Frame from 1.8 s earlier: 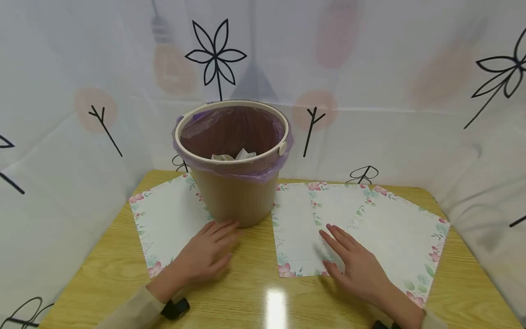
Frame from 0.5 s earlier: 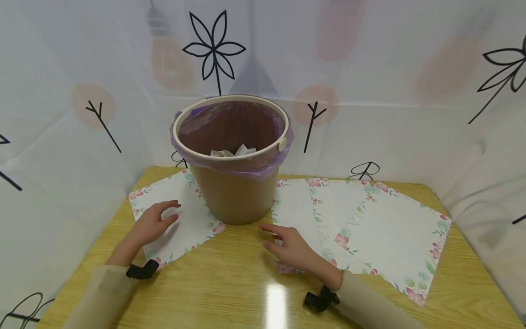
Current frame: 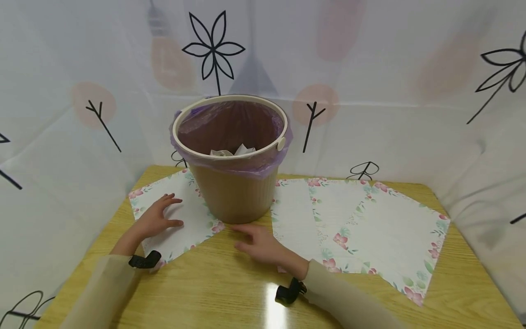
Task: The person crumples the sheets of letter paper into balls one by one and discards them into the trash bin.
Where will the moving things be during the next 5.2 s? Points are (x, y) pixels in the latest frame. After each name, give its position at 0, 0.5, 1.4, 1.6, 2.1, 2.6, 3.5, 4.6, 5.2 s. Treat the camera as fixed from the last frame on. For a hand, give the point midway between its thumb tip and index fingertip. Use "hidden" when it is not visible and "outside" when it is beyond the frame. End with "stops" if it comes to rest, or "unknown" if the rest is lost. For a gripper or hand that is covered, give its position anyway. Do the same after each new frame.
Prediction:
floral-bordered white letter paper: (173, 215) (172, 215) (169, 217) (171, 216) (173, 217) (186, 213) (209, 213) (242, 224) (261, 226)
left hand: (189, 213) (190, 214) (186, 218) (190, 217) (197, 211) (188, 198) (167, 183) (205, 204) (227, 211)
right hand: (239, 237) (222, 233) (208, 232) (206, 227) (208, 224) (220, 217) (253, 209) (298, 202) (317, 201)

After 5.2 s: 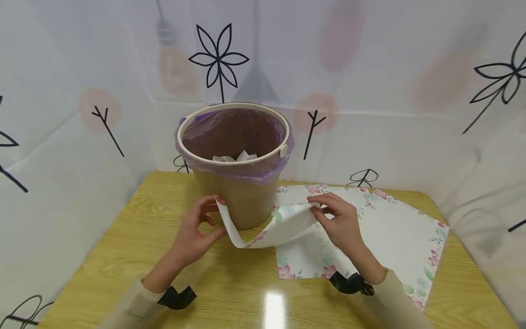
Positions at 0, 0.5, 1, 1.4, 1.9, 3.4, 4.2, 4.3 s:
floral-bordered white letter paper: (263, 230) (279, 228) (298, 218) (303, 208) (306, 209) (317, 209) (312, 206) (315, 213)
left hand: (229, 215) (261, 235) (278, 222) (285, 208) (296, 202) (295, 206) (303, 217) (305, 221)
right hand: (318, 206) (333, 207) (343, 203) (344, 198) (336, 198) (346, 195) (342, 196) (339, 196)

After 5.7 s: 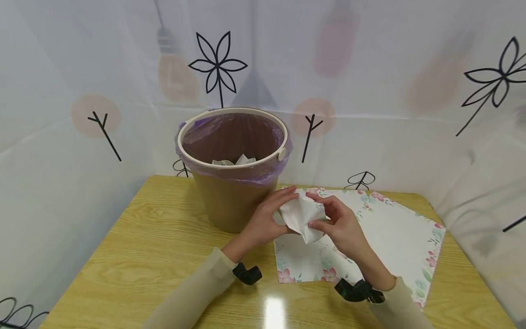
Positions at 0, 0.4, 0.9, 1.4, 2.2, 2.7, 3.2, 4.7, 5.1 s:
right hand: (318, 215) (317, 220) (314, 218) (313, 223) (312, 225) (325, 219) (316, 217) (313, 230) (310, 230)

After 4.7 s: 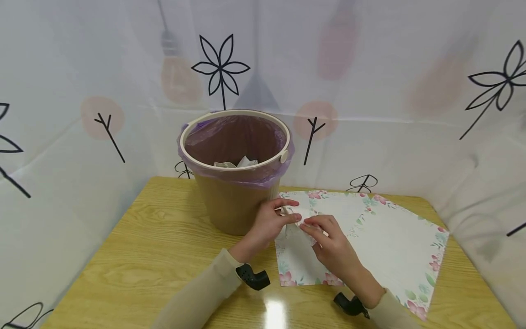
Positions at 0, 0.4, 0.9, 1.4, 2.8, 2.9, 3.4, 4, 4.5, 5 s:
floral-bordered white letter paper: (298, 222) (303, 222) (305, 220) (304, 223) (308, 221) (308, 221) (308, 218) (305, 221) (305, 222) (308, 225)
right hand: (315, 233) (313, 233) (316, 225) (312, 225) (322, 228) (323, 227) (325, 221) (320, 228) (317, 225) (321, 228)

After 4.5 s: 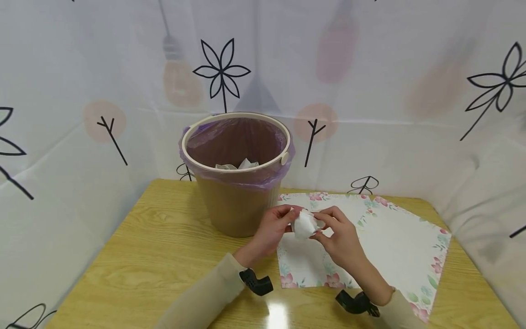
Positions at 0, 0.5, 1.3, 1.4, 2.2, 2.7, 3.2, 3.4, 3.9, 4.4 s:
floral-bordered white letter paper: (306, 224) (309, 226) (308, 223) (308, 223) (310, 219) (311, 223) (313, 223) (314, 222) (321, 218) (326, 215)
left hand: (309, 211) (310, 209) (310, 212) (310, 211) (311, 213) (314, 213) (311, 214) (308, 215) (276, 221) (227, 212)
right hand: (319, 226) (322, 229) (321, 228) (321, 228) (317, 222) (317, 225) (317, 226) (320, 225) (331, 221) (336, 219)

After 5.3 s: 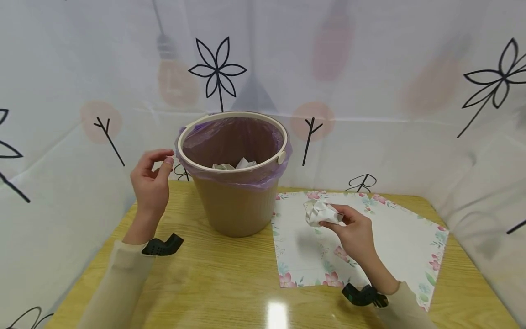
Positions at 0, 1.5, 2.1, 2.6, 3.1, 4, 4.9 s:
floral-bordered white letter paper: (321, 214) (331, 185) (322, 163) (315, 143) (300, 124) (271, 130) (259, 140)
left hand: (177, 154) (191, 151) stops
right hand: (332, 217) (343, 190) (336, 165) (329, 144) (311, 125) (283, 126) (267, 132)

